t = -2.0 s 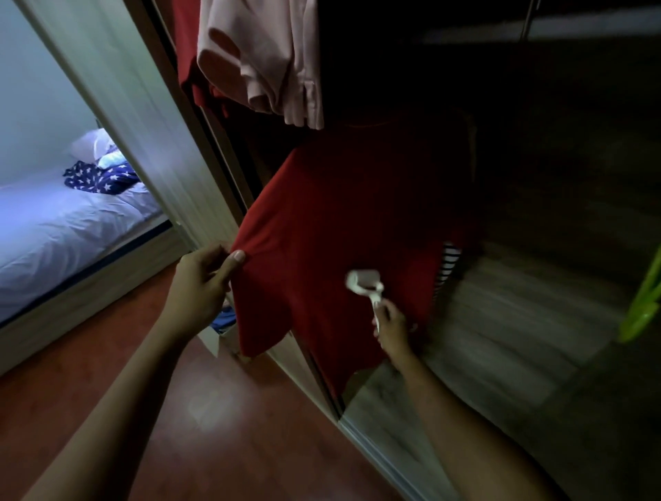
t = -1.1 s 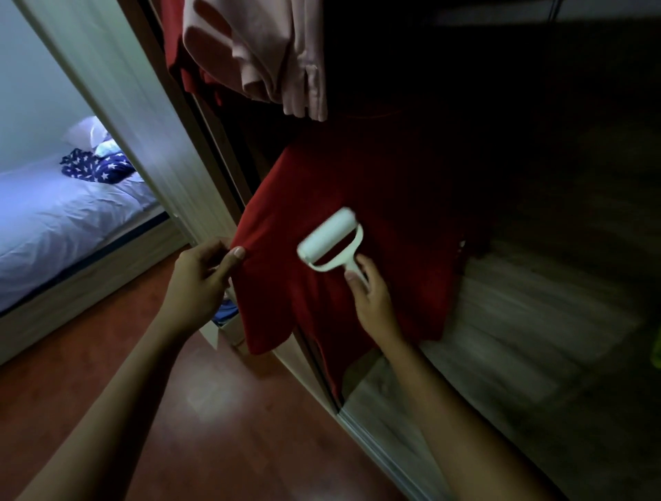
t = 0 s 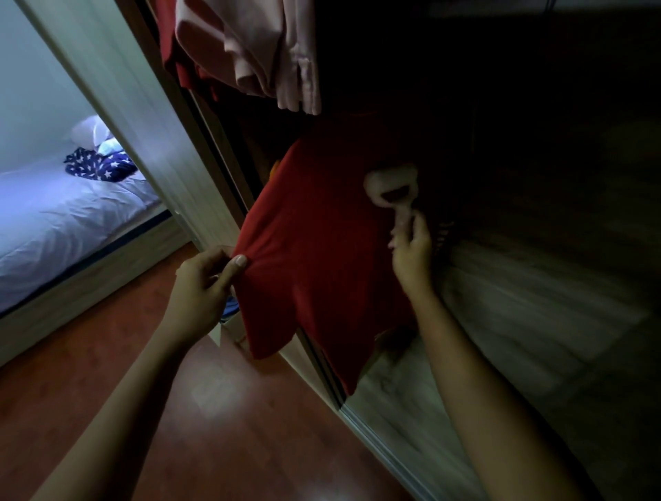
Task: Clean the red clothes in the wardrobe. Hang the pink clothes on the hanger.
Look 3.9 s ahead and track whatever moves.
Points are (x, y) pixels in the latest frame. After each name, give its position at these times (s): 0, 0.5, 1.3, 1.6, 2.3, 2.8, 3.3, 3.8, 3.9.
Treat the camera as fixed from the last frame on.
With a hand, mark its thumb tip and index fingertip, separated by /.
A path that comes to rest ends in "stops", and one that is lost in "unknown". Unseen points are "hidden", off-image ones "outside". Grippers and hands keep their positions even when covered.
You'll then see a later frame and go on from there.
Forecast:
white lint roller: (395, 192) (341, 315) outside hidden hidden hidden hidden hidden hidden
red T-shirt: (336, 238) (354, 234) (345, 320) stops
left hand: (243, 258)/(251, 267) (279, 266)/(285, 281) outside unknown
right hand: (404, 217)/(399, 214) (355, 329)/(354, 323) outside unknown

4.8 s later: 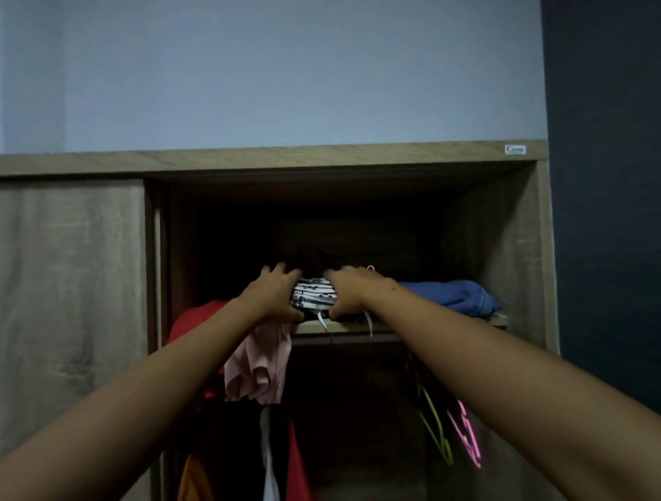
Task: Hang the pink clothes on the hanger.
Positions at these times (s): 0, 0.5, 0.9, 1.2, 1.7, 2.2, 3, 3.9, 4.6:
folded black-and-white patterned garment: (314, 294) (336, 254) (411, 245) (420, 267) (395, 263) (428, 267) stops
pink polo shirt: (258, 364) (258, 364) (258, 364) (258, 364) (258, 364) (258, 355) (333, 382) (270, 399) (244, 402)
left hand: (303, 320)/(295, 281) (323, 273)/(315, 241) (397, 268)/(393, 227) (403, 276)/(398, 254) (373, 276)/(353, 273) (275, 304)/(265, 292) (259, 278)/(246, 292) (277, 342)/(276, 313) (223, 384)/(230, 347)
right hand: (330, 315)/(326, 281) (348, 261)/(347, 239) (429, 251)/(426, 228) (447, 274)/(443, 261) (412, 261)/(425, 268) (320, 279)/(333, 279) (303, 293)/(300, 281) (318, 268)/(326, 254) (293, 254)/(268, 252)

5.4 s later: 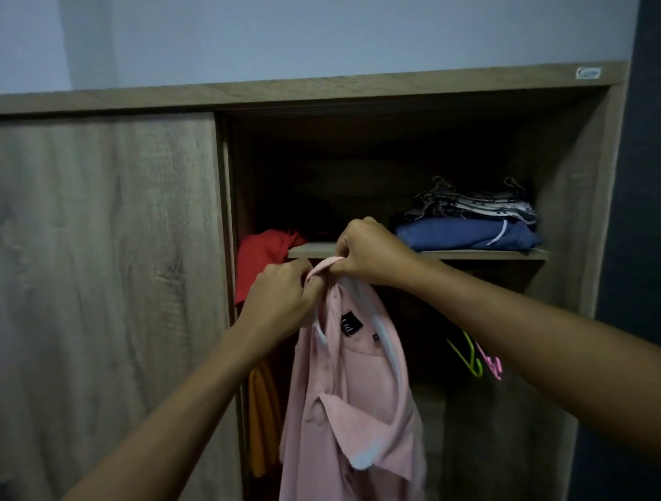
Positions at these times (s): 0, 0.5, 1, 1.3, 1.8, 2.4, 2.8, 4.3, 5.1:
pink polo shirt: (351, 398) (404, 439) (437, 421) (441, 419) (410, 433) (398, 465) (429, 450) (509, 407) (407, 400)
green plastic hanger: (467, 354) (467, 354) (462, 333) (462, 336) (456, 354) (445, 383) (460, 263) (498, 297) (427, 316)
left hand: (317, 273)/(310, 284) (381, 314)/(377, 335) (404, 319)/(399, 336) (403, 318)/(399, 333) (377, 327)/(376, 344) (368, 315)/(361, 336) (396, 285)/(385, 310) (383, 262)/(388, 286) (395, 286)/(384, 312)
right hand: (327, 269)/(340, 273) (422, 353)/(447, 373) (455, 322)/(469, 318) (448, 322)/(457, 325) (444, 344)/(459, 359) (468, 357)/(462, 366) (535, 270)/(506, 321) (519, 247)/(516, 258) (423, 244)/(429, 263)

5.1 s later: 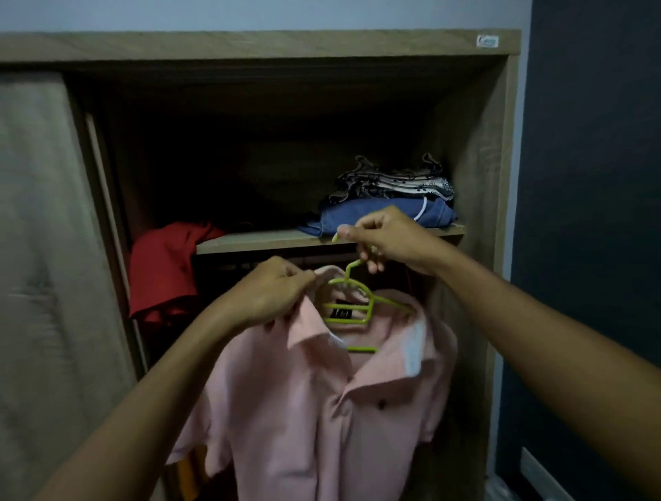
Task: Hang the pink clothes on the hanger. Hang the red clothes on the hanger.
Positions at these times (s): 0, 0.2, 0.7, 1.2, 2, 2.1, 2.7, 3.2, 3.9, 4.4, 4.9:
pink polo shirt: (325, 403) (326, 409) (334, 418) (363, 439) (427, 454) (413, 449) (338, 381) (322, 395) (316, 357) stops
green plastic hanger: (349, 305) (343, 305) (346, 294) (353, 304) (355, 355) (348, 339) (319, 272) (306, 280) (307, 274) stops
red polo shirt with white trim: (165, 269) (165, 269) (165, 269) (165, 269) (165, 269) (165, 269) (165, 269) (165, 269) (174, 280) (223, 314) (263, 324)
left hand: (312, 275)/(302, 307) (312, 304)/(286, 327) (321, 283)/(310, 292) (324, 293)/(316, 300) (282, 327)/(272, 334) (283, 329)/(265, 334) (268, 338)/(254, 333) (265, 308)/(253, 303) (198, 239)/(190, 235) (241, 284)/(257, 265) (190, 226)/(181, 246)
right hand: (340, 227)/(350, 247) (328, 229)/(347, 251) (346, 238)/(346, 235) (404, 264)/(428, 289) (389, 333)/(407, 350) (380, 326)/(392, 343) (339, 292)/(338, 306) (312, 302)/(316, 319) (243, 203)/(251, 224) (219, 214)/(260, 191) (245, 249)/(242, 230)

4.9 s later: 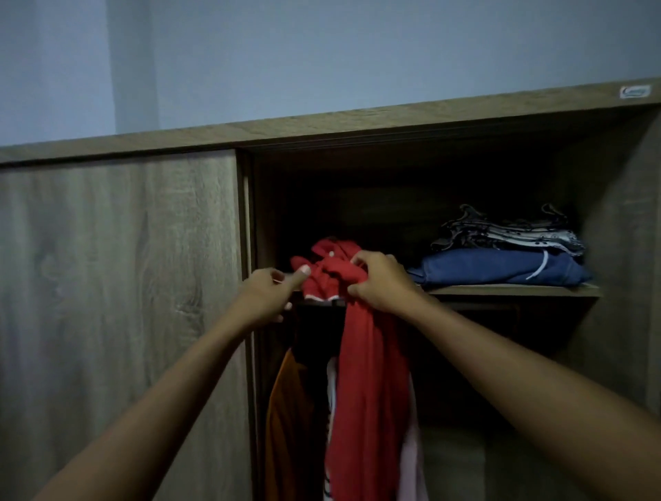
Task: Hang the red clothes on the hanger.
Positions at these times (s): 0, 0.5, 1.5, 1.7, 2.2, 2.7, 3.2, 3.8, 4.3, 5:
red polo shirt with white trim: (362, 367) (353, 392) (368, 412) (380, 449) (412, 464) (433, 477) (430, 454) (430, 487) outside (438, 484)
pink plastic hanger: (539, 375) (539, 375) (539, 375) (539, 375) (539, 375) (532, 355) (525, 373) (533, 411) (545, 399) (478, 358)
left hand: (311, 269)/(299, 284) (332, 281)/(317, 272) (346, 322)/(306, 300) (337, 333)/(321, 298) (372, 332)/(387, 344) (429, 341)/(429, 358) (421, 341)/(421, 356) (428, 364)/(426, 379) (425, 359)/(420, 370) (363, 300)/(369, 283)
right hand: (352, 291)/(349, 273) (339, 374)/(335, 335) (386, 265)/(394, 280) (386, 279)/(367, 284) (463, 324)/(458, 343) (508, 384)/(535, 376) (490, 364)/(505, 371) (498, 419)/(519, 437) (546, 409)/(533, 440) (480, 355)/(492, 362)

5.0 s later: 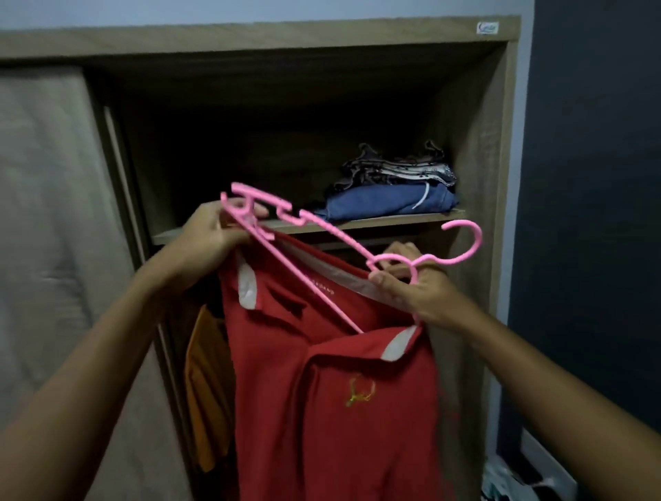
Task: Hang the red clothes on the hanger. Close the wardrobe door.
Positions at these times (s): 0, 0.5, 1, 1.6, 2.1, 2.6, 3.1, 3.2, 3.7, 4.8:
pink polo shirt: (322, 277) (322, 277) (322, 277) (322, 277) (322, 277) (333, 389) (339, 384) (340, 381) (350, 373) (285, 355)
red polo shirt with white trim: (336, 382) (339, 396) (338, 408) (366, 401) (404, 409) (451, 399) (402, 366) (399, 361) (411, 374) (304, 397)
pink plastic hanger: (341, 258) (345, 288) (332, 321) (343, 289) (352, 321) (393, 304) (389, 262) (388, 260) (390, 269) hidden
wooden sliding wardrobe door: (67, 269) (67, 269) (67, 269) (67, 269) (67, 269) (67, 269) (67, 269) (67, 269) (67, 269) (59, 361)
left hand: (260, 236)/(267, 221) (250, 258)/(249, 275) (292, 265)/(284, 297) (321, 289)/(305, 302) (328, 277)/(314, 305) (346, 305)/(329, 313) (340, 327)/(330, 313) (339, 328)/(330, 313) (340, 329)/(333, 319) (134, 382)/(104, 361)
right hand: (368, 273)/(380, 279) (337, 280)/(337, 276) (333, 247)/(343, 258) (367, 223)/(366, 223) (424, 295)/(441, 317) (433, 292)/(460, 310) (406, 283)/(410, 298) (403, 282)/(404, 294) (390, 308)/(400, 298) outside

